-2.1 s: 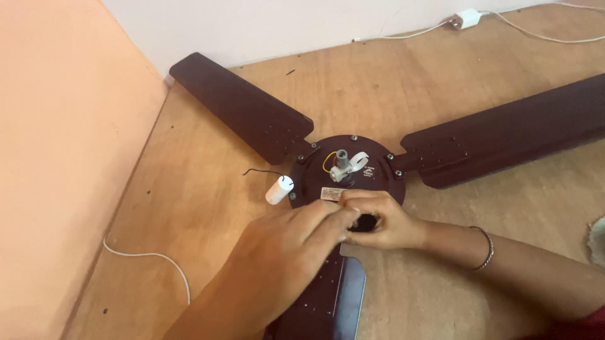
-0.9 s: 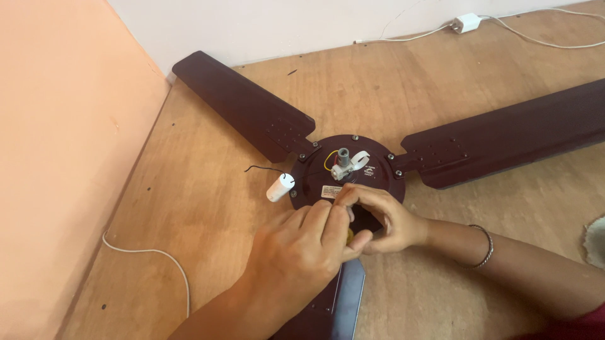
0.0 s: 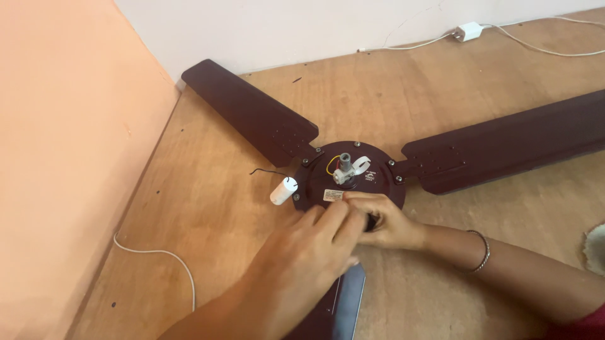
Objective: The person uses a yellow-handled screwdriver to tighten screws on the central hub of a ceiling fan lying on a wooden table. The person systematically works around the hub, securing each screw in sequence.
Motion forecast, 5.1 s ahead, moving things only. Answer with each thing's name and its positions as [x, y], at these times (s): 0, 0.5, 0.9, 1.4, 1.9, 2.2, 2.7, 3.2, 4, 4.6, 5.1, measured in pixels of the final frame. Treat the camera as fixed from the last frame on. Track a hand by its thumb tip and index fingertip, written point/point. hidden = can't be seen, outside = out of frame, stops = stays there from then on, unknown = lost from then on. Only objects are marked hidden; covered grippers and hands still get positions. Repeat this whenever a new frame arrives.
yellow-handled screwdriver: [353, 234] [355, 235] [348, 235] [338, 229] [334, 228] [333, 226] [330, 221] hidden hidden hidden hidden
left hand: [349, 265]/[352, 227] [367, 233]/[347, 216] [368, 260]/[345, 208] [348, 228]/[322, 229] [353, 234]/[319, 233] [329, 253]/[340, 224] [348, 231]/[326, 219] [334, 250]/[350, 230] [327, 223]/[326, 225] [353, 244]/[332, 227] [332, 223]/[328, 226]
right hand: [344, 237]/[351, 222] [347, 240]/[347, 221] [343, 238]/[349, 222] [346, 240]/[340, 218] [357, 235]/[341, 224] [354, 233]/[335, 220] [348, 234]/[336, 220] [348, 241]/[336, 226] [365, 222]/[340, 215] [354, 237]/[341, 208] [363, 222]/[342, 215]

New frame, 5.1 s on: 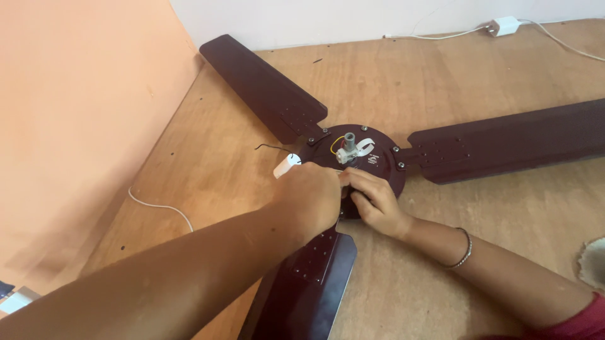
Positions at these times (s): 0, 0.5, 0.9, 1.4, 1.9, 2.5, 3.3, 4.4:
yellow-handled screwdriver: hidden hidden hidden hidden [277, 220] [279, 230] [376, 83] [388, 95]
left hand: [328, 196]/[324, 198] [313, 212]/[307, 213] [323, 211]/[315, 199] [320, 268]/[319, 247] [280, 231]/[270, 208] [282, 239]/[273, 223] [392, 74]/[376, 69] [406, 94]/[389, 85]
right hand: [357, 198]/[338, 189] [357, 195]/[341, 184] [352, 198]/[343, 189] [488, 199]/[465, 182] [480, 155]/[463, 142] [441, 122]/[433, 113] [394, 109]/[387, 102] [394, 124]/[386, 124]

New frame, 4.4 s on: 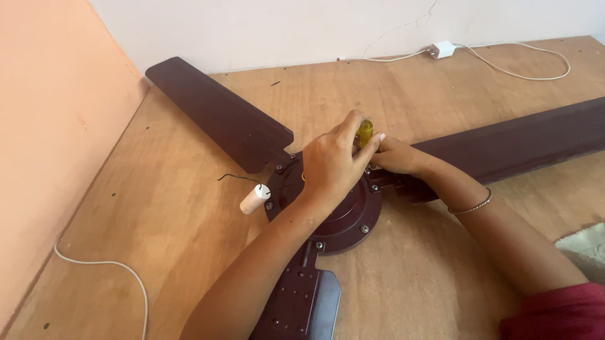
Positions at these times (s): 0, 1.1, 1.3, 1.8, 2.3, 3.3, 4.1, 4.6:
yellow-handled screwdriver: [364, 135] hidden hidden [389, 147] [394, 151] [393, 161] [393, 156] [391, 161]
left hand: [382, 134]/[364, 126] [381, 138]/[382, 141] [370, 137]/[373, 140] [386, 133]/[393, 127] [404, 132]/[392, 129] [399, 123]/[387, 131] [400, 134]/[396, 121] [424, 126]/[382, 138]
right hand: [363, 156]/[356, 156] [381, 167]/[373, 152] [376, 174]/[373, 159] [376, 170]/[381, 169] [379, 172]/[377, 160] [379, 173]/[379, 157] [381, 172]/[381, 164] [379, 171]/[381, 156]

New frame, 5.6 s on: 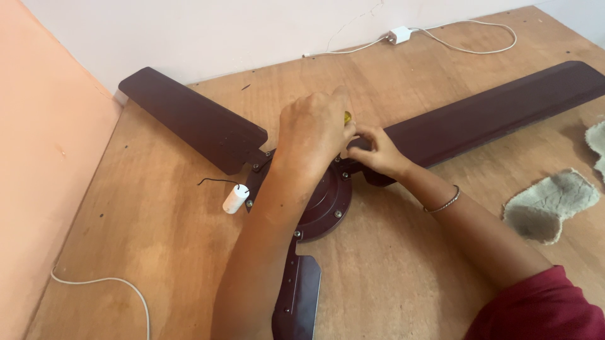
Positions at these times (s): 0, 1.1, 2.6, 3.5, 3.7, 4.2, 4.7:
yellow-handled screwdriver: [346, 121] hidden [340, 123] [335, 136] [335, 142] [332, 147] [333, 149]
left hand: [348, 121]/[338, 109] [340, 137]/[346, 114] [343, 124]/[327, 119] [319, 124]/[318, 123] [335, 116]/[325, 118] [328, 122]/[318, 127] [327, 122]/[322, 127]

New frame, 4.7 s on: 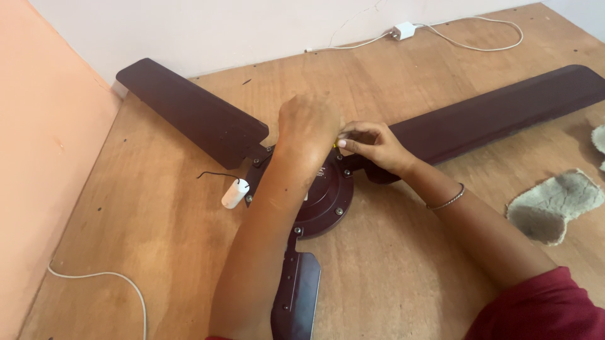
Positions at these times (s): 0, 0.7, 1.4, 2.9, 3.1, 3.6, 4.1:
yellow-handled screwdriver: [336, 144] [335, 137] [335, 126] [333, 141] [346, 142] [351, 139] [356, 136]
left hand: [330, 118]/[325, 122] [329, 127]/[325, 127] [343, 131]/[332, 120] [349, 142]/[331, 131] [359, 147]/[343, 130] [358, 138]/[357, 127] [365, 147]/[357, 122]
right hand: [343, 144]/[336, 140] [343, 144]/[337, 139] [346, 141]/[334, 135] [343, 147]/[334, 142] [360, 157]/[342, 143] [356, 165]/[353, 142] [355, 162]/[357, 147]

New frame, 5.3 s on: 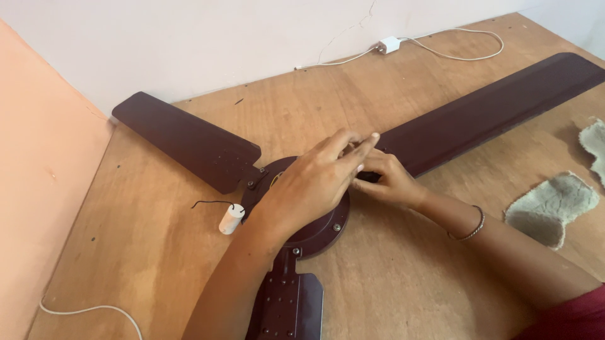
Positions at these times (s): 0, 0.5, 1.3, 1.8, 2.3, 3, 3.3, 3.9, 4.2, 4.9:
yellow-handled screwdriver: hidden [346, 164] hidden hidden hidden [341, 169] [343, 166] [347, 159] [343, 158] [344, 151]
left hand: [353, 169]/[375, 135] [353, 162]/[351, 149] [360, 159]/[349, 156] [368, 155]/[357, 155] [370, 154]/[352, 144] [350, 138]/[328, 147] [359, 142]/[325, 164] [353, 156]/[345, 142] [358, 145]/[332, 151] [347, 146]/[336, 133]
right hand: [351, 182]/[348, 169] [349, 184]/[350, 168] [367, 178]/[351, 167] [366, 172]/[356, 160] [354, 183]/[350, 166] [353, 177]/[349, 162] [347, 188]/[352, 169] [351, 180]/[354, 158] [351, 186]/[348, 163] [360, 173]/[345, 161]

